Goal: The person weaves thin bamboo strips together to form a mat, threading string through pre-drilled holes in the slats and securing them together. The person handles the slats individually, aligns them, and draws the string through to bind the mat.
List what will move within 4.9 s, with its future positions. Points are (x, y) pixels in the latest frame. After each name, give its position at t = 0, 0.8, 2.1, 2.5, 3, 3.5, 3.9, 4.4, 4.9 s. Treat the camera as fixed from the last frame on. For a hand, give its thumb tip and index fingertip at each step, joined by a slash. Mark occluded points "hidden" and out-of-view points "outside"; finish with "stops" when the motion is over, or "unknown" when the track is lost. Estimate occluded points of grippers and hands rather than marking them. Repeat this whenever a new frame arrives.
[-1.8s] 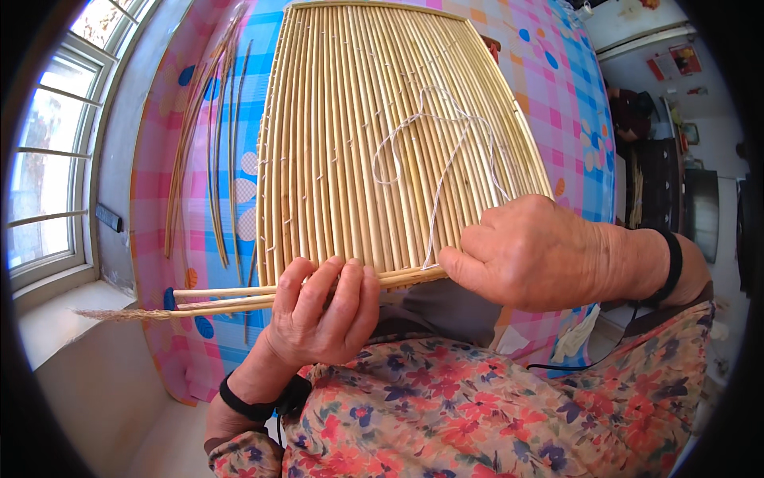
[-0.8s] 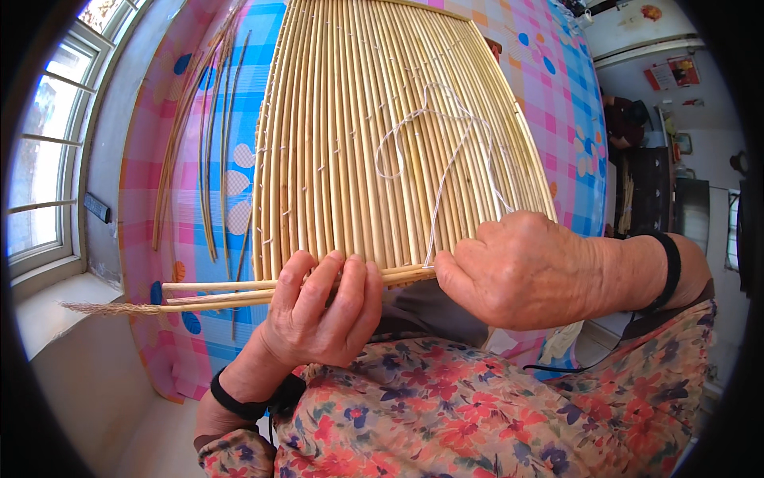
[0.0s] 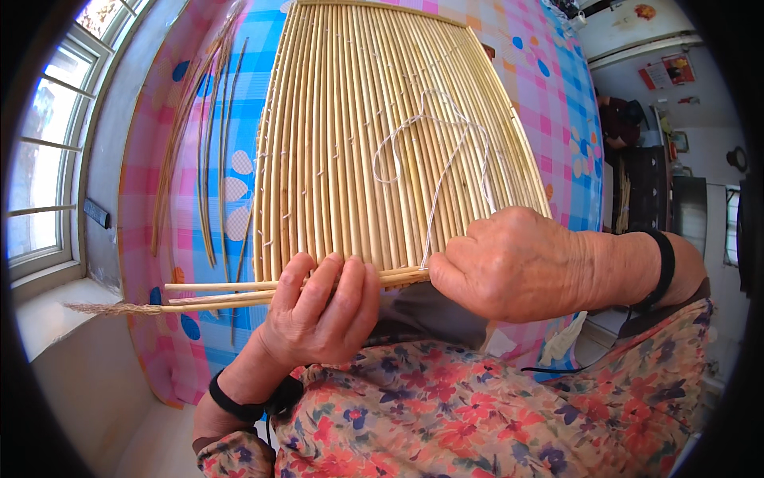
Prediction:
woven bamboo mat: (386, 139) (382, 130) (375, 122) (396, 119) (391, 135) (389, 143) (386, 144) stops
white string: (444, 139) (445, 134) (434, 122) (452, 120) (455, 123) (451, 127) stops
metal sewing needle: hidden (466, 262) (496, 213) (435, 244) (434, 262) (433, 272) (436, 275) (437, 273) hidden
left hand: (362, 289)/(365, 269) (361, 287)/(368, 266) (363, 279)/(367, 253) (341, 287)/(353, 265) (327, 309)/(339, 287) (330, 317)/(341, 296) (329, 322)/(340, 300) stops
right hand: (466, 279)/(472, 272) (507, 273)/(522, 259) (527, 223)/(523, 216) (458, 251)/(441, 239) (483, 253)/(483, 250) (478, 268)/(451, 258) (489, 274)/(453, 261) (493, 280)/(451, 264) (488, 275)/(450, 262)

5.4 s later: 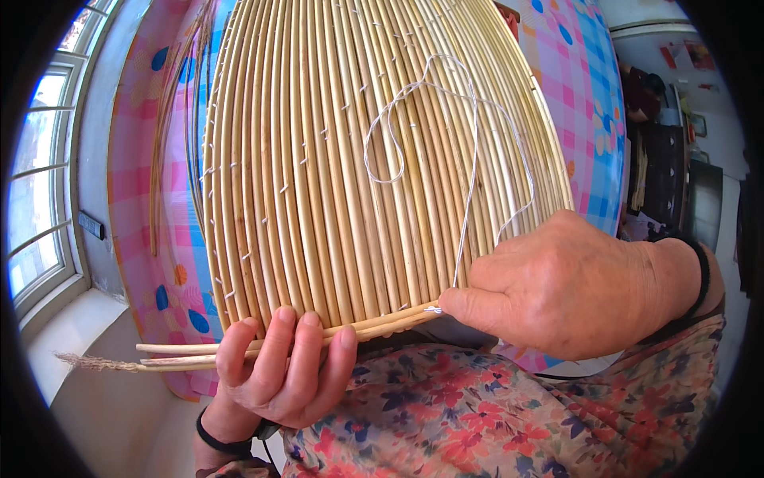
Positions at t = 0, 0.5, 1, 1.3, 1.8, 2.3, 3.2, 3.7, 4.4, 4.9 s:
woven bamboo mat: (374, 141) (373, 126) (372, 124) (364, 119) (337, 80) (323, 85) (339, 102) (348, 109) (369, 117) (369, 123)
white string: (460, 119) (462, 115) (458, 118) (469, 106) (495, 62) (477, 66) (466, 83) (468, 87) (456, 111) (454, 118)
left hand: (329, 353)/(339, 332) (333, 333)/(342, 317) (340, 309)/(348, 284) (340, 307)/(350, 278) (307, 277)/(333, 242) (304, 273)/(318, 239) (325, 291)/(335, 264) (340, 303)/(356, 276) (345, 300)/(354, 276) (351, 298)/(362, 273)
right hand: (499, 315)/(462, 300) (489, 311)/(485, 303) (504, 277)/(505, 269) (530, 259)/(492, 248) (601, 210)/(563, 202) (574, 217)/(537, 211) (523, 239)/(476, 246) (498, 267)/(478, 261) (490, 269)/(470, 259) (479, 277)/(483, 272)

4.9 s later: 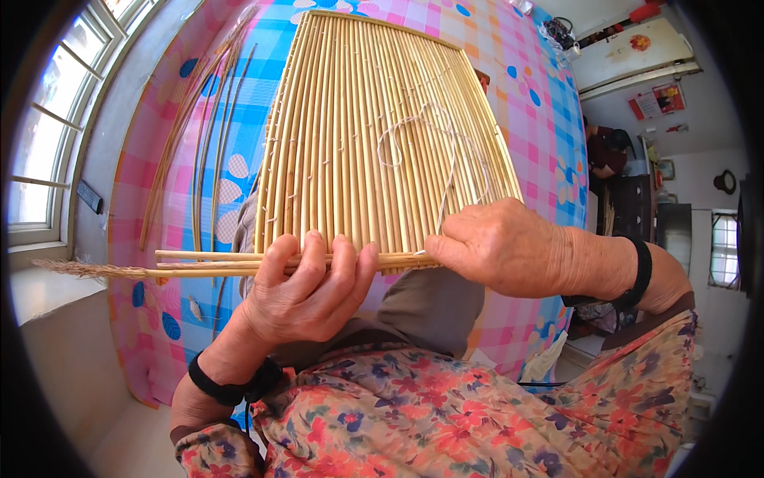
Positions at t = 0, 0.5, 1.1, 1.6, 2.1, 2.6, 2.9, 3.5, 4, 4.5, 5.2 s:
woven bamboo mat: (384, 134) (379, 135) (398, 122) (522, 112) (573, 78) (568, 78) (568, 103) (574, 133) (517, 159) (494, 156) (486, 139)
white string: (439, 137) (436, 135) (453, 126) hidden hidden hidden hidden hidden (460, 154) (446, 159) (464, 171)
left hand: (351, 271)/(365, 246) (359, 272)/(364, 249) (363, 253)/(375, 226) (451, 110)/(479, 84) (547, 12)/(547, 1) (508, 43)/(519, 28) (487, 74)/(512, 57) (479, 144)/(511, 118) (446, 236)/(466, 212) (428, 241)/(453, 217) (436, 210)/(462, 184)
right hand: (457, 257)/(460, 251) (431, 261)/(418, 245) (448, 231)/(438, 209) (471, 134)/(455, 140) (576, 87)/(546, 114) (544, 63)/(520, 85) (519, 96)/(500, 108) (458, 326)/(463, 325) (442, 253)/(436, 230) (423, 269)/(421, 260) (469, 230)/(458, 214)

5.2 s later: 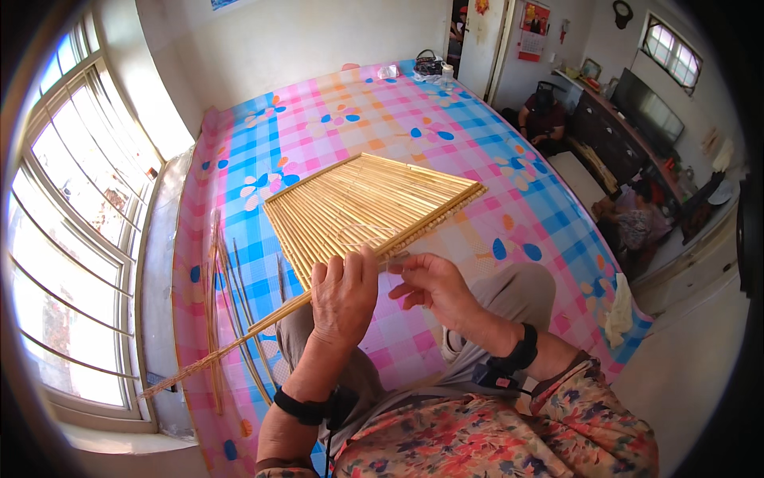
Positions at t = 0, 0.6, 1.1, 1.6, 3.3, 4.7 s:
woven bamboo mat: (358, 213) (355, 211) (356, 215) (350, 236) (351, 179) (310, 150)
white string: (372, 239) (405, 346) (417, 363) (404, 386) (426, 251) (463, 260)
left hand: (365, 273)/(363, 248) (359, 276)/(359, 256) (363, 292)/(364, 267) (356, 322)/(356, 293) (289, 231)/(294, 197) (217, 156)/(223, 115)
right hand: (402, 270)/(394, 266) (427, 353)/(423, 343) (380, 304)/(373, 298) (380, 344)/(385, 341) (474, 289)/(468, 296) (543, 269)/(545, 266)

